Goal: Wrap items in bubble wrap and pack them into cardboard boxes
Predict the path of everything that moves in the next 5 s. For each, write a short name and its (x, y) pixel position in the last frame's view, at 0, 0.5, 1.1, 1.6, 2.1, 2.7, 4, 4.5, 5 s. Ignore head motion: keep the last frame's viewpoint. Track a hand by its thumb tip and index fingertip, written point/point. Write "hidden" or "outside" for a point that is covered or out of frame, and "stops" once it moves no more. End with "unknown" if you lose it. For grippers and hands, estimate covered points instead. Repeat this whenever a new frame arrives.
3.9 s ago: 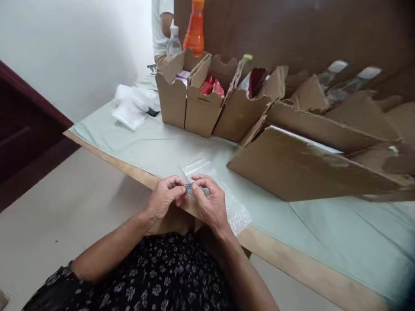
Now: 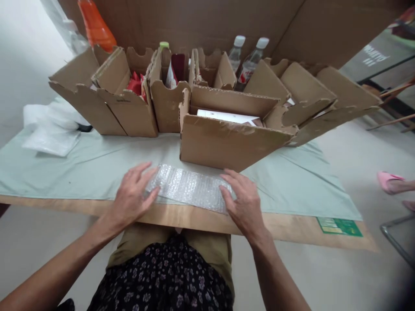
clear bubble wrap sheet: (189, 187) (195, 187) (92, 155) (56, 139) (58, 141) (55, 155) stops
long bubble wrap strip: (52, 118) (52, 118) (52, 118) (52, 118) (52, 118) (15, 93) (201, 182) (200, 185) (201, 186)
left hand: (156, 185)/(158, 169) (162, 198)/(167, 184) (48, 153)/(53, 146) (7, 133)/(10, 118) (35, 122)/(36, 120) outside (154, 183)/(158, 185) (154, 177)/(155, 173) (177, 199)/(185, 182)
right hand: (222, 184)/(218, 176) (220, 192)/(221, 182) (190, 193)/(190, 188) (188, 189)/(188, 187) (189, 190)/(188, 188) (188, 189)/(187, 187) (229, 176)/(223, 174) (252, 179)/(257, 171) (192, 191)/(189, 177)

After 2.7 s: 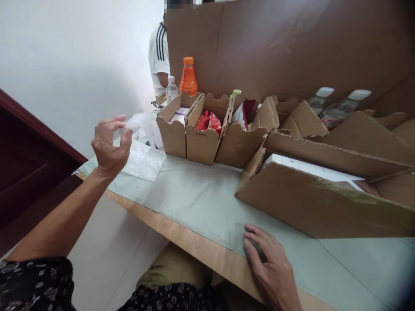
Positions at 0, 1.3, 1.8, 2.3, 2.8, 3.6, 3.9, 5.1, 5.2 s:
long bubble wrap strip: (143, 127) (274, 243) (259, 240) (257, 241) (255, 241) (213, 246) (221, 233) (216, 218) (215, 216)
left hand: (129, 129)/(127, 127) (212, 221)/(214, 224) (208, 211)/(206, 206) (226, 246)/(239, 228) (199, 213)/(194, 201) (215, 187)/(220, 179) (200, 235)/(213, 222) (204, 231)/(209, 222) (205, 233)/(209, 220)
right hand: (246, 241)/(242, 236) (332, 259)/(316, 249) (352, 267)/(359, 256) (248, 244)/(245, 224) (347, 278)/(345, 265) outside/(216, 293) (251, 276)/(232, 255) (232, 255)/(224, 242) (227, 254)/(218, 243)

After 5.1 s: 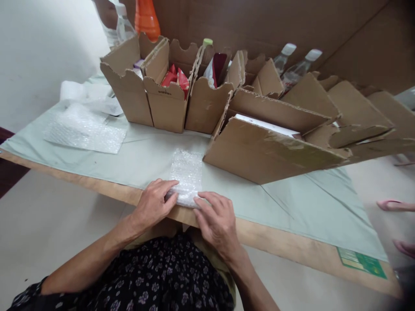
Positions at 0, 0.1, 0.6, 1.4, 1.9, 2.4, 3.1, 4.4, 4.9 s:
long bubble wrap strip: (185, 179) (184, 177) (183, 181) (190, 206) (199, 198) (283, 174) (237, 117) (235, 116) (233, 118)
left hand: (174, 191)/(179, 183) (175, 192)/(179, 182) (175, 182)/(177, 175) (193, 200)/(194, 190) (206, 197)/(200, 188) (215, 179)/(214, 172) (206, 177)/(209, 177) (237, 151)/(229, 116) (230, 152)/(224, 121)
right hand: (198, 205)/(191, 197) (194, 206)/(186, 199) (193, 198)/(189, 188) (208, 201)/(203, 186) (209, 218)/(211, 197) (310, 189)/(313, 174) (244, 104)/(247, 111) (244, 104)/(241, 124) (331, 174)/(343, 160)

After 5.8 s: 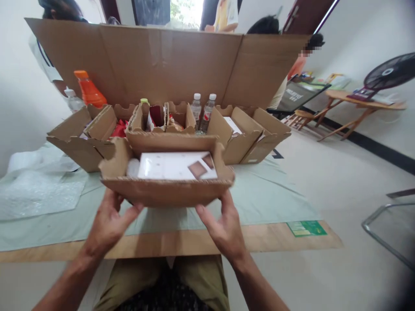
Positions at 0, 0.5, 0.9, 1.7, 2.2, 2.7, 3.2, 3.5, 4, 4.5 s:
cardboard box with white carton: (167, 175) (230, 182) (232, 180) (212, 149) (207, 139) (204, 132) stops
left hand: (149, 200)/(137, 179) (196, 187)/(194, 164) (194, 185)/(194, 171) (194, 196)/(194, 173) (194, 197)/(195, 178) (193, 197)/(197, 185) (182, 183)/(186, 179) stops
right hand: (204, 203)/(215, 178) (245, 215)/(260, 200) (251, 207)/(260, 178) (203, 175)/(236, 161) (196, 174)/(201, 160) (183, 141)/(185, 124) (188, 156)/(185, 155) (191, 160)/(188, 159) (223, 164)/(220, 164) (247, 162)/(242, 161)

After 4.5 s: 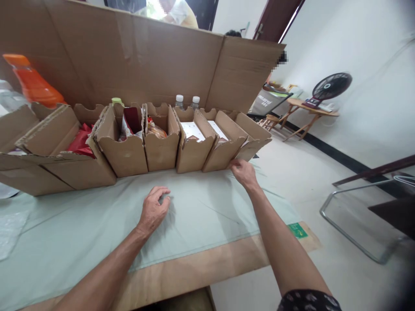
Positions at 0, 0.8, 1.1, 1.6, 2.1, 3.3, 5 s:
clear bubble wrap sheet: (10, 233) (10, 233) (10, 233) (10, 233) (10, 233) (123, 225) (151, 241)
cardboard box with cracker bag: (161, 138) (159, 138) (158, 152) (207, 230) (177, 171) (174, 166) (174, 166)
left hand: (166, 197)/(171, 193) (164, 196)/(170, 191) (135, 192)/(136, 181) (148, 249)/(139, 214) (144, 215)/(128, 188) (147, 250)/(150, 250) unknown
right hand: (233, 166)/(228, 165) (163, 149)/(159, 131) (165, 162)/(161, 161) (262, 279)/(266, 233) (197, 193)/(201, 185) (201, 209)/(200, 203) (191, 219)/(189, 220)

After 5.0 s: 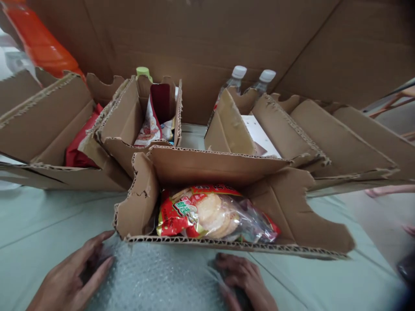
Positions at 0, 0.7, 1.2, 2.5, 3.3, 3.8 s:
clear bubble wrap sheet: (162, 276) outside hidden hidden hidden hidden
right hand: (225, 280)/(222, 284) (242, 297)/(242, 266) outside outside outside outside

